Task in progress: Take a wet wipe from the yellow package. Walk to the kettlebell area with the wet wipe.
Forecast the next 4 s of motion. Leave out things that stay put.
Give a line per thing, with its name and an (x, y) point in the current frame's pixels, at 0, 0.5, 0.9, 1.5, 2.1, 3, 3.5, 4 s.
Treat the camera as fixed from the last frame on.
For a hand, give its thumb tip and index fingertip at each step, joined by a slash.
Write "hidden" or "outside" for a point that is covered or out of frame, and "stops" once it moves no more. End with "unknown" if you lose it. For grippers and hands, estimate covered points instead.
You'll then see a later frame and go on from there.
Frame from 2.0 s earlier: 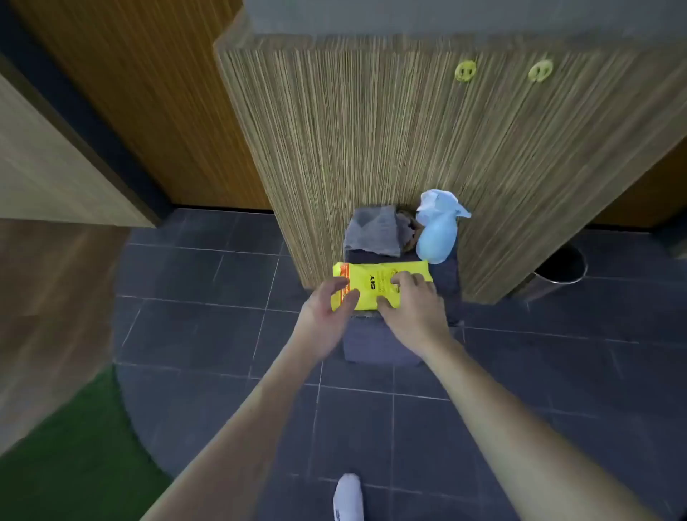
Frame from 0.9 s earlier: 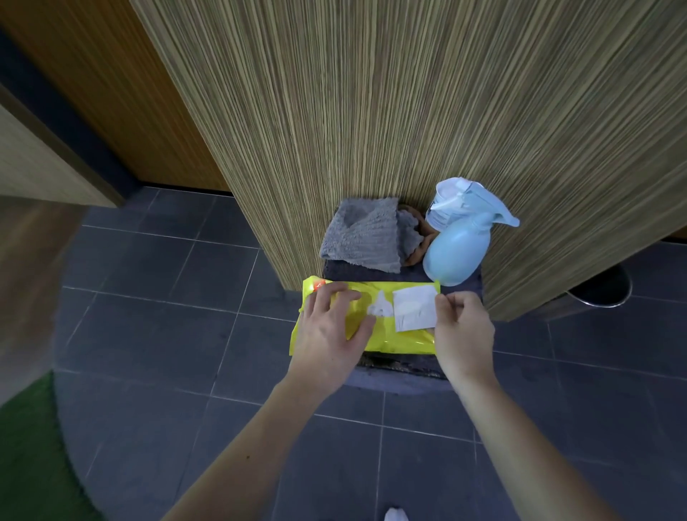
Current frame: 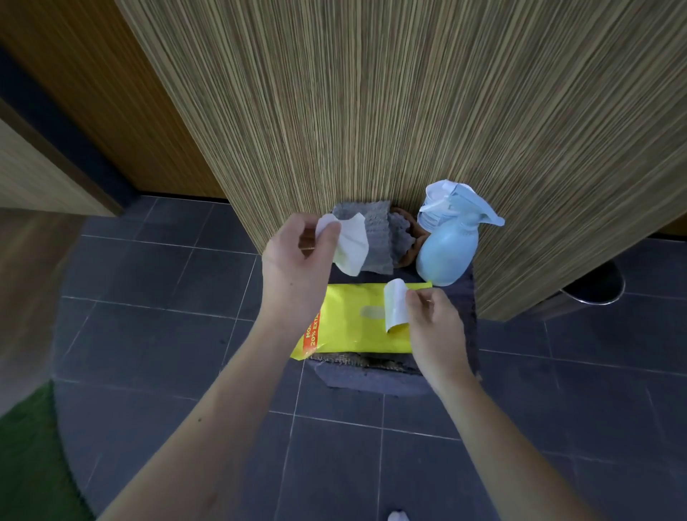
yellow wet wipe package: (365, 319) (376, 321) (356, 346) hidden hidden hidden hidden hidden
white wet wipe: (347, 242) (357, 265) (486, 343) hidden hidden hidden hidden hidden
left hand: (328, 224)/(329, 239) (328, 229)/(327, 256) (464, 263)/(455, 288) unknown
right hand: (413, 290)/(409, 298) (334, 352)/(357, 298) (533, 425)/(567, 353) unknown

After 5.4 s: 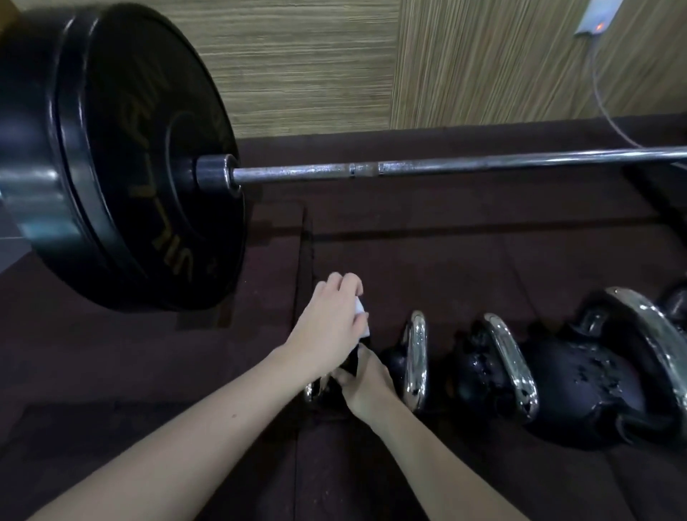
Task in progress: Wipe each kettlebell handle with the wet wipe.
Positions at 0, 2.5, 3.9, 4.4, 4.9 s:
white wet wipe: (361, 316) (373, 306) (324, 371) (347, 325) (345, 342)
left hand: (364, 309)/(361, 295) (364, 302)/(362, 303) (332, 371)/(324, 353) (352, 331)/(342, 322) (339, 323)/(346, 297)
right hand: (337, 372)/(349, 351) (356, 358)/(347, 352) (339, 372)/(345, 347) (339, 374)/(351, 345) (408, 463)/(426, 452)

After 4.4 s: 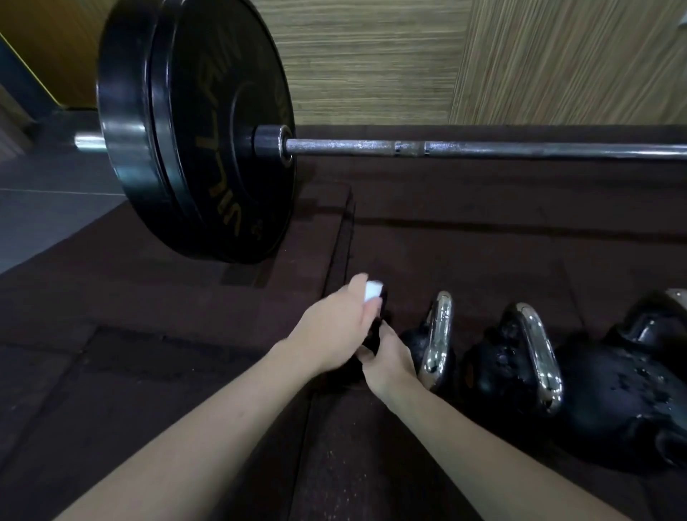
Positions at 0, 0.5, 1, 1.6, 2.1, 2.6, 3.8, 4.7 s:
white wet wipe: (371, 291) (365, 301) (454, 306) (449, 343) (452, 324) (450, 290) (455, 291) (455, 311)
left hand: (375, 297)/(367, 289) (362, 280)/(373, 261) (462, 305)/(455, 277) (444, 333)/(437, 289) (453, 314)/(433, 284) (450, 299)/(439, 291) (451, 289)/(438, 294) (459, 300)/(444, 282)
right hand: (359, 341)/(375, 319) (412, 431)/(432, 427) (421, 397)/(444, 327) (426, 392)/(441, 335) (426, 393)/(441, 333) (427, 389)/(443, 328) (428, 389)/(445, 330) (432, 392)/(447, 335)

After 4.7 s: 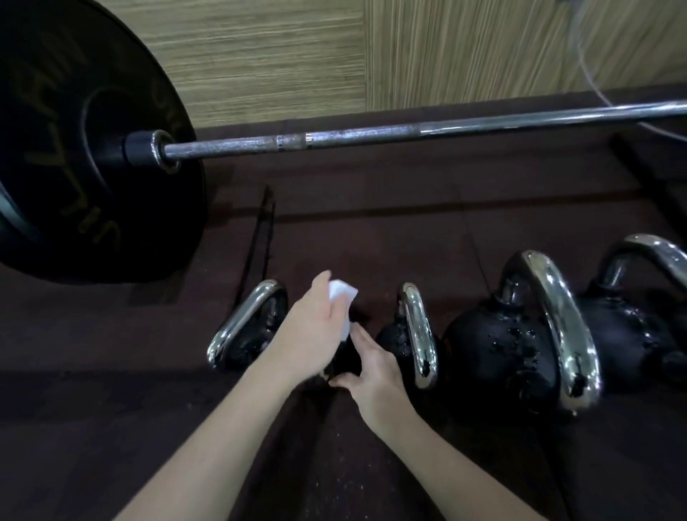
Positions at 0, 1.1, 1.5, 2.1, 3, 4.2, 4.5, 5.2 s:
white wet wipe: (342, 301) (426, 297) (438, 356) (428, 307) (425, 295) (425, 294) (433, 326) (515, 252)
left hand: (340, 290)/(334, 273) (421, 278)/(419, 269) (439, 336)/(440, 303) (428, 291)/(427, 297) (431, 315)/(413, 268) (418, 292)/(415, 276) (434, 345)/(410, 294) (528, 229)/(554, 225)
right hand: (341, 382)/(354, 323) (388, 394)/(434, 333) (399, 395)/(423, 345) (408, 389)/(436, 336) (415, 382)/(432, 339) (408, 387)/(431, 338) (414, 371)/(418, 348) (504, 430)/(558, 427)

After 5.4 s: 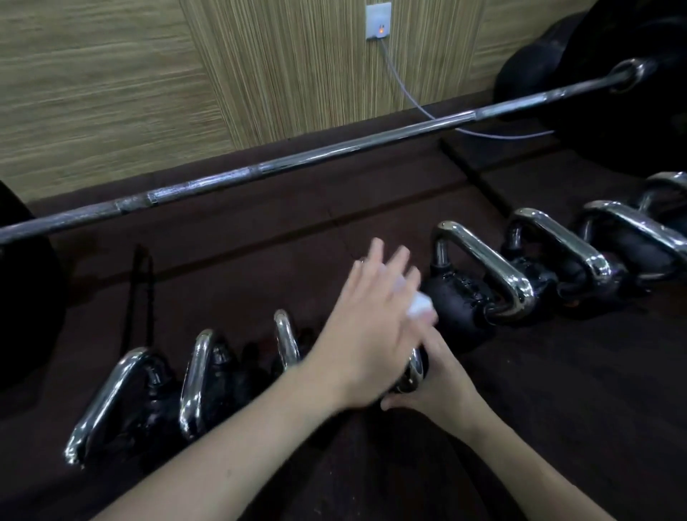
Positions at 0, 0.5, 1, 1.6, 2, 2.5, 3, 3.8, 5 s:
white wet wipe: (416, 303) (383, 255) (388, 260) (384, 259) (410, 343) (411, 353) (416, 359) (409, 325) (514, 267)
left hand: (424, 309)/(416, 272) (373, 253)/(390, 263) (367, 249)/(392, 268) (372, 234)/(389, 268) (415, 365)/(406, 333) (421, 406)/(419, 359) (435, 408)/(418, 363) (417, 348)/(412, 324) (542, 296)/(522, 277)
right hand: (382, 401)/(402, 324) (386, 417)/(408, 313) (391, 413)/(411, 312) (390, 413)/(410, 310) (388, 408)/(410, 312) (388, 404)/(412, 310) (391, 398)/(409, 315) (390, 409)/(407, 315) (483, 335)/(476, 285)

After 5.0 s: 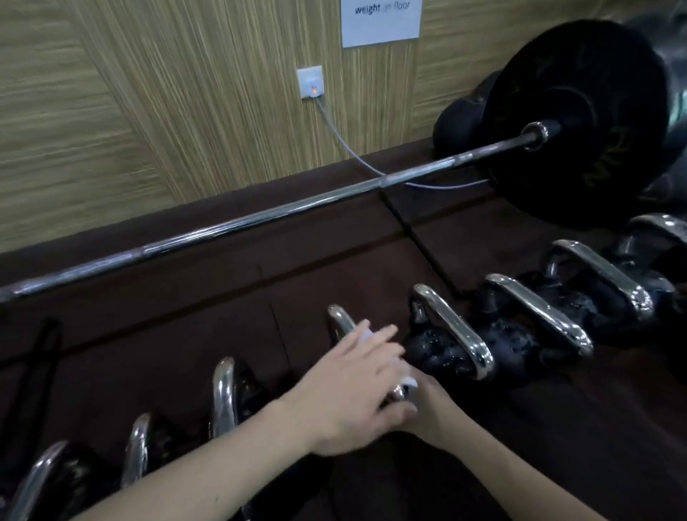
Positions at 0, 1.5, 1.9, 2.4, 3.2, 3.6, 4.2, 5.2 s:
white wet wipe: (389, 362) (362, 323) (387, 369) (413, 410) (391, 373) (383, 362) (357, 321) (386, 265)
left hand: (407, 403)/(402, 370) (358, 304)/(346, 329) (406, 365)/(376, 367) (414, 445)/(396, 402) (396, 396)/(387, 369) (397, 383)/(374, 360) (376, 315)/(357, 334) (379, 243)/(366, 270)
right hand: (374, 431)/(376, 367) (373, 438)/(382, 350) (373, 429)/(378, 359) (379, 426)/(377, 362) (374, 431)/(377, 371) (371, 429)/(383, 352) (372, 432)/(383, 349) (450, 409)/(470, 400)

